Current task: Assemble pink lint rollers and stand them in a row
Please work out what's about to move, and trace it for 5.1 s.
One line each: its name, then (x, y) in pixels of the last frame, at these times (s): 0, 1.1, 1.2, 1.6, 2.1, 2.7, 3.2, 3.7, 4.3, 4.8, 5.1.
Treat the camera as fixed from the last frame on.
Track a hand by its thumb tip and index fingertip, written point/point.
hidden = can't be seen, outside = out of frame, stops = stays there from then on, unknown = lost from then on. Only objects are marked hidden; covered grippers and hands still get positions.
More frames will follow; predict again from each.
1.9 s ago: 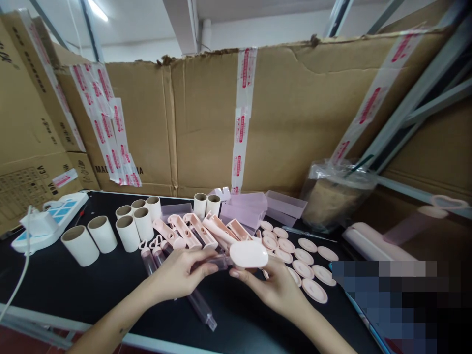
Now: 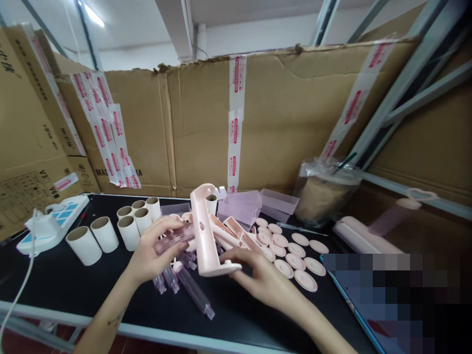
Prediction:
pink roller frame: (205, 234) (295, 297) (282, 294) (248, 295) (245, 293) stops
purple handle with heart loop: (174, 239) (256, 308) (247, 309) (214, 292) (211, 288) stops
purple handle with heart loop: (193, 290) (203, 290) (192, 292) (170, 278) (164, 260) stops
white adhesive roll: (129, 233) (129, 233) (129, 233) (129, 233) (129, 233) (107, 232) (105, 232) (219, 247) (214, 255) (186, 237) (192, 229)
pink round end cap: hidden (268, 267) (268, 267) (268, 267) (268, 267) (273, 269) (292, 249) (239, 245) (222, 254) (175, 214) (173, 218)
left hand: (186, 244)/(187, 231) (189, 296)/(202, 282) (178, 288)/(194, 284) (172, 292)/(178, 277) (144, 238)/(135, 225) (137, 222)/(114, 218) (134, 224)/(116, 221) (225, 258)/(229, 224) (230, 266)/(227, 234) (177, 216)/(179, 212) (178, 214)/(184, 212)
right hand: (231, 259)/(221, 258) (295, 287)/(286, 264) (284, 288)/(277, 262) (246, 280)/(243, 262) (290, 273)/(285, 270) (281, 273)/(275, 269) (294, 257)/(291, 239) (243, 257)/(240, 232) (228, 274)/(218, 248) (273, 255)/(271, 257) (282, 271)/(279, 265)

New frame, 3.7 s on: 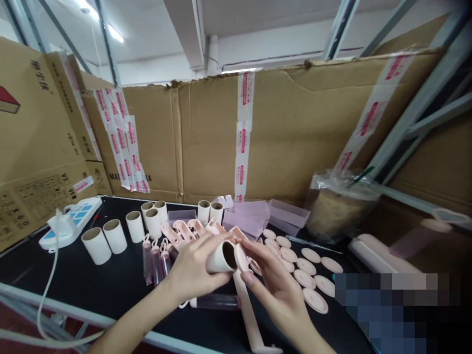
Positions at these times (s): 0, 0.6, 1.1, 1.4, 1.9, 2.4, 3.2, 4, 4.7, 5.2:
pink roller frame: (248, 315) (248, 315) (248, 315) (248, 315) (248, 315) (248, 315) (248, 315) (248, 311) (248, 309) (253, 288)
purple handle with heart loop: (214, 302) (214, 302) (214, 302) (214, 302) (214, 302) (214, 302) (214, 302) (214, 302) (231, 303) (228, 281)
white adhesive roll: (221, 258) (216, 264) (190, 244) (196, 237) (204, 239) (206, 239) (220, 246) (228, 277) (315, 286) (288, 276)
pink round end cap: (241, 258) (225, 265) (181, 221) (179, 225) (186, 234) (186, 234) (197, 241) (218, 244) (279, 251) (255, 251)
pink round end cap: (287, 281) (287, 281) (289, 279) (290, 283) (291, 277) (277, 245) (245, 253) (237, 312) (347, 319) (321, 300)
left hand: (227, 268)/(232, 235) (232, 278)/(230, 245) (183, 223)/(184, 219) (183, 221)/(189, 219) (191, 226)/(192, 224) (193, 230)/(191, 229) (203, 238)/(202, 239) (216, 247)/(218, 240) (233, 326)/(238, 293) (239, 299)/(236, 240)
right hand: (245, 270)/(242, 244) (230, 285)/(221, 258) (279, 271)/(276, 272) (289, 288)/(286, 281) (292, 281)/(274, 266) (281, 244)/(268, 233) (240, 263)/(242, 240) (233, 315)/(230, 246) (342, 310)/(305, 255) unknown

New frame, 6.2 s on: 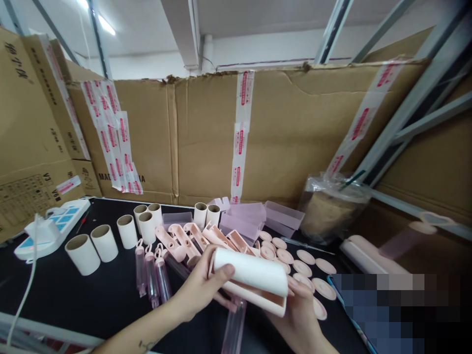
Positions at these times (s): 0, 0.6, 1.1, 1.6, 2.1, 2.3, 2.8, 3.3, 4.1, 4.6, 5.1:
pink roller frame: (249, 297) (242, 286) (240, 290) (242, 291) (243, 295) (241, 294) (236, 284) (241, 285) (235, 276) (233, 273) (240, 286)
purple handle with heart loop: (234, 329) (228, 321) (226, 321) (228, 321) (229, 324) (229, 324) (225, 319) (234, 320) (217, 312) (212, 307) (212, 313)
white adhesive roll: (249, 271) (240, 265) (236, 272) (238, 272) (239, 275) (237, 273) (231, 264) (241, 265) (239, 259) (238, 256) (249, 271)
pink round end cap: (215, 260) (207, 256) (204, 257) (205, 259) (205, 261) (204, 260) (200, 255) (209, 256) hidden hidden hidden
pink round end cap: (285, 283) (273, 274) (268, 283) (271, 284) (272, 287) (269, 283) (261, 273) hidden hidden hidden hidden
left hand: (231, 263)/(227, 252) (225, 259)/(220, 253) (230, 262)/(217, 253) (233, 268)/(218, 255) (234, 270)/(217, 256) (233, 268)/(217, 257) (230, 262)/(212, 251) (229, 273)/(217, 243) (242, 285)/(235, 279) (238, 282)/(232, 272) (247, 297)/(239, 285)
right hand: (279, 270)/(253, 262) (274, 263)/(262, 266) (266, 275)/(260, 277) (266, 277)/(263, 279) (269, 276)/(272, 285) (267, 274)/(272, 280) (263, 269)/(265, 269) (267, 272)/(261, 255) (260, 216)/(257, 209) unknown

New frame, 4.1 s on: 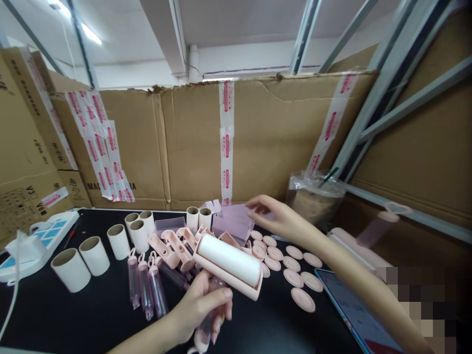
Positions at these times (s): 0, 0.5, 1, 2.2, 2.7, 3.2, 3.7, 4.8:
pink roller frame: (225, 276) (225, 272) (232, 285) (237, 298) (246, 282) (232, 254) (231, 264) (162, 202)
purple handle with heart loop: (209, 315) (205, 309) (206, 315) (210, 316) (205, 293) (220, 215) (228, 221) (162, 185)
white adhesive roll: (229, 260) (229, 256) (240, 270) (254, 293) (266, 281) (238, 277) (233, 288) (162, 210)
translucent purple cover: (236, 214) hidden hidden (257, 291) (270, 282) (241, 285) (234, 297) (162, 213)
left hand: (232, 285)/(227, 280) (229, 282)/(224, 273) (237, 296)/(231, 285) (241, 305)/(239, 304) (201, 274)/(226, 264) (211, 290)/(210, 238) (210, 288)/(210, 244) (224, 291)/(211, 306)

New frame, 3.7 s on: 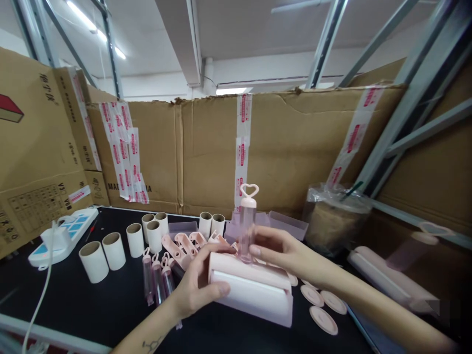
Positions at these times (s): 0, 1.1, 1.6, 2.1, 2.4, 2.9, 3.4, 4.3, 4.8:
pink roller frame: (249, 270) (176, 206) (179, 211) (182, 210) stops
purple handle with heart loop: (247, 228) (177, 189) (179, 194) stops
white adhesive roll: (251, 294) (176, 214) (179, 217) (182, 216) stops
translucent purple cover: (252, 302) (176, 216) (179, 219) (182, 218) stops
pink roller frame: hidden (228, 254) (228, 254) (228, 254) (228, 254) (228, 254) (230, 253) (252, 247) (264, 246)
purple handle with heart loop: (148, 280) (148, 280) (148, 280) (148, 280) (148, 280) (148, 280) (148, 280) (147, 281) (164, 266)
left hand: (228, 291)/(227, 249) (242, 296)/(227, 311) (243, 300)/(228, 314) (244, 313)/(227, 326) (240, 312)/(221, 325) (196, 245)/(188, 260) (155, 237)/(153, 236) (136, 285)/(149, 277) (162, 268)/(165, 252)
right hand: (248, 249)/(236, 244) (172, 198)/(172, 195) (172, 203)/(173, 202) (176, 200)/(178, 198) (189, 189)/(191, 185) (263, 289)/(258, 292) (234, 259)/(233, 255) (253, 250)/(252, 254) (266, 252)/(271, 259)

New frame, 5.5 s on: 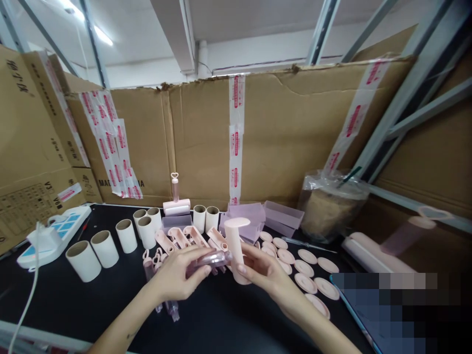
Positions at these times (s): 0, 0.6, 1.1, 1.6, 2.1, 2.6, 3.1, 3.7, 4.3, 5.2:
pink roller frame: (236, 251) (235, 253) (231, 253) (228, 253) (225, 247) (248, 303) (244, 312) (243, 320) stops
purple handle with heart loop: (212, 260) (212, 265) (209, 266) (208, 262) (209, 259) (227, 317) (221, 317) (213, 312) (209, 316) (209, 316)
white adhesive roll: (212, 218) (212, 218) (212, 218) (212, 218) (212, 218) (212, 218) (212, 218) (212, 218) (212, 237) (216, 267)
pink round end cap: hidden (263, 236) (263, 236) (263, 236) (263, 236) (263, 236) (263, 236) hidden hidden (283, 243)
left hand: (207, 268)/(215, 252) (214, 267)/(212, 281) (214, 269)/(215, 279) (212, 270)/(211, 254) (215, 270)/(212, 247) (237, 333)/(234, 312) (227, 332)/(227, 313) (227, 319)/(223, 297) (210, 265)/(198, 233) (219, 282)/(216, 253)
right hand: (238, 265)/(227, 241) (235, 273)/(225, 244) (234, 274)/(223, 249) (229, 271)/(223, 270) (232, 268)/(226, 239) (255, 323)/(245, 303) (248, 322)/(242, 305) (218, 218)/(216, 208) (217, 240)/(216, 218) (280, 241)/(272, 231)

